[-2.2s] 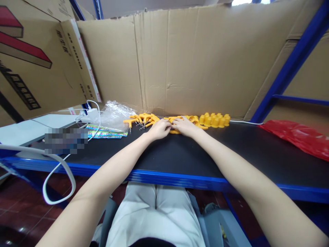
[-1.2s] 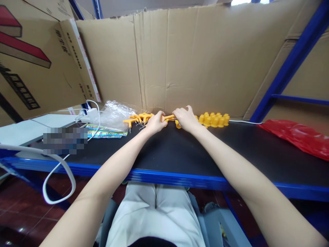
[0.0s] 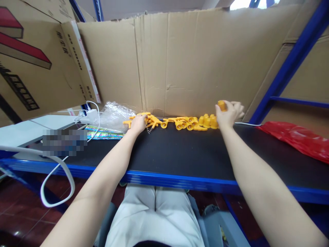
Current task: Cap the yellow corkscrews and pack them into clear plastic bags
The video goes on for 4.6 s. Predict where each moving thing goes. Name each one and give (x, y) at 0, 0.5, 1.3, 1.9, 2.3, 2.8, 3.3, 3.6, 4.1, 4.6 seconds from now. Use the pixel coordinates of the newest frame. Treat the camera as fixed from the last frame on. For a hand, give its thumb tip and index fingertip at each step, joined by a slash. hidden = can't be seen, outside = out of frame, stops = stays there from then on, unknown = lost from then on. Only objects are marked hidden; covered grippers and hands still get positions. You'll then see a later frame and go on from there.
yellow bell-shaped cap: (222, 105) (229, 123) stops
yellow T-handle corkscrew: (155, 121) (155, 121) (155, 121) (155, 121) (157, 121) (161, 121) (162, 121) stops
yellow bell-shaped cap: (163, 124) (163, 124) (163, 124) (165, 123) (167, 122) (169, 121) (172, 122) stops
left hand: (144, 121)/(147, 117) (152, 125)/(148, 121) (152, 124)/(149, 121) (156, 126)/(153, 122) (155, 128)/(158, 123) (160, 122)/(163, 113) (161, 123)/(162, 118) (161, 123)/(162, 119) (162, 124)/(162, 120) (165, 125)/(163, 121)
right hand: (218, 106)/(222, 103) (226, 127)/(230, 127) (225, 115)/(223, 111) (161, 128)/(160, 121) (166, 121)/(164, 120) (171, 121)/(169, 123) (173, 124)/(172, 122) (172, 125)/(171, 121) (173, 124)/(172, 121) (177, 121)/(173, 120)

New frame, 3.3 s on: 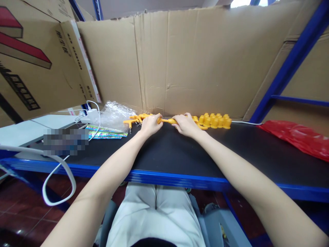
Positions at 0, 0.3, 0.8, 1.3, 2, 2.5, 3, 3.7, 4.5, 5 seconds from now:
yellow T-handle corkscrew: (162, 120) (162, 121) (162, 121) (164, 122) (163, 121) (148, 117) (146, 112) (150, 116) hidden hidden
yellow bell-shaped cap: (173, 121) (173, 121) (172, 121) (173, 121) (174, 120) (218, 112) (217, 118) hidden hidden hidden
yellow T-handle corkscrew: hidden hidden hidden hidden hidden hidden hidden hidden (193, 124) (169, 121)
yellow bell-shaped cap: hidden hidden hidden hidden hidden hidden hidden (195, 120) (194, 114) (183, 112)
left hand: (161, 122)/(162, 117) (162, 123)/(162, 118) (162, 124)/(162, 119) (165, 124)/(163, 120) (162, 125)/(160, 121) (150, 122)/(151, 119) (149, 118)/(151, 114) (156, 122)/(155, 120) (160, 121)/(162, 119) (171, 122)/(171, 119)
right hand: (174, 123)/(172, 121) (173, 124)/(172, 120) (174, 123)/(172, 120) (178, 121)/(174, 120) (180, 120)/(176, 120) (213, 114)/(218, 111) (215, 123)/(218, 119) (193, 124)/(197, 121) (192, 120)/(194, 118) (172, 119)/(174, 116)

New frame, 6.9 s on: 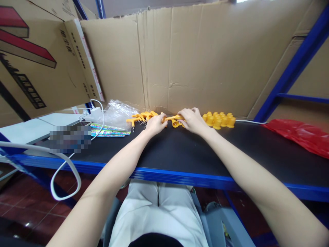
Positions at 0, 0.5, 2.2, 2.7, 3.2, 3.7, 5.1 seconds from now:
yellow T-handle corkscrew: (166, 119) (168, 120) (155, 106) (156, 113) (157, 112) hidden hidden
yellow T-handle corkscrew: hidden hidden hidden (172, 119) (172, 119) (170, 113) (165, 120)
left hand: (167, 121)/(166, 118) (167, 123)/(167, 119) (154, 111)/(158, 107) (157, 117)/(159, 118) (161, 119)/(159, 118) (164, 121)/(163, 117) (166, 124)/(166, 120)

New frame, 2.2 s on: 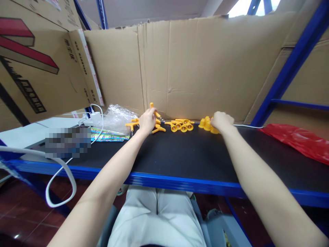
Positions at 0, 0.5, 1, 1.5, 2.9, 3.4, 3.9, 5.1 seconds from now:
yellow T-handle corkscrew: hidden (171, 123) (171, 123) (169, 117) (164, 124) (165, 122) (168, 126) (163, 123)
yellow bell-shaped cap: hidden hidden hidden (177, 122) (175, 124) (175, 123) (178, 122) (199, 118)
left hand: (153, 116)/(158, 112) (156, 122)/(158, 122) (160, 124)/(159, 122) (163, 126)/(162, 122) (165, 128)/(165, 125) (165, 126)/(167, 122) (169, 127)/(169, 129) (162, 129)/(160, 128)

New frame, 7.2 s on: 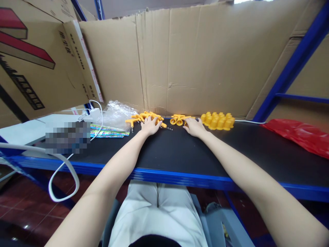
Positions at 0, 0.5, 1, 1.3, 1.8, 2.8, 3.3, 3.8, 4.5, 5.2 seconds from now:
yellow T-handle corkscrew: hidden (186, 117) (162, 112) (164, 116) (166, 122) (165, 120) (150, 112) (150, 116) hidden hidden
yellow bell-shaped cap: hidden hidden (173, 114) (174, 117) (176, 119) (174, 121) (199, 113) (206, 123) hidden hidden
left hand: (161, 121)/(158, 118) (162, 120)/(158, 115) (164, 118)/(165, 109) (165, 120)/(165, 115) (167, 124)/(167, 120) (163, 123)/(163, 118) (151, 118)/(154, 114) (154, 121)/(155, 121) (157, 117)/(155, 117) (168, 120)/(169, 119)
right hand: (184, 126)/(183, 121) (188, 123)/(188, 119) (181, 118)/(173, 112) (178, 120)/(174, 115) (180, 119)/(176, 118) (178, 122)/(173, 119) (197, 117)/(197, 112) (206, 123)/(207, 117) (179, 115)/(179, 111) (176, 121)/(178, 118)

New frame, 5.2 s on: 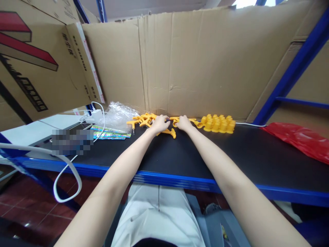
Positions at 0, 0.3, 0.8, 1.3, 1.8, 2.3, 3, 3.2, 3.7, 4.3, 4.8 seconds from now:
yellow T-handle corkscrew: (174, 119) (174, 114) (165, 118) (167, 124) (167, 125) (166, 125) (167, 125) (166, 125) (165, 122) (156, 114) (156, 114)
yellow bell-shaped cap: (182, 118) (183, 116) (176, 120) (177, 124) (176, 128) (177, 125) (179, 126) (178, 126) (185, 123) (207, 129) hidden
left hand: (169, 122)/(170, 121) (165, 121)/(166, 113) (166, 121)/(167, 117) (166, 126)/(166, 123) (164, 127)/(166, 124) (165, 127)/(166, 123) (166, 127)/(167, 123) (165, 126)/(166, 123) (162, 124)/(164, 122) (158, 121)/(159, 114) (161, 122)/(159, 115)
right hand: (177, 123)/(178, 120) (183, 119)/(181, 115) (179, 122)/(173, 117) (178, 124)/(176, 122) (177, 129)/(173, 125) (177, 128)/(175, 123) (178, 129)/(179, 124) (177, 129)/(177, 125) (184, 124)/(185, 121) (208, 124)/(209, 125) unknown

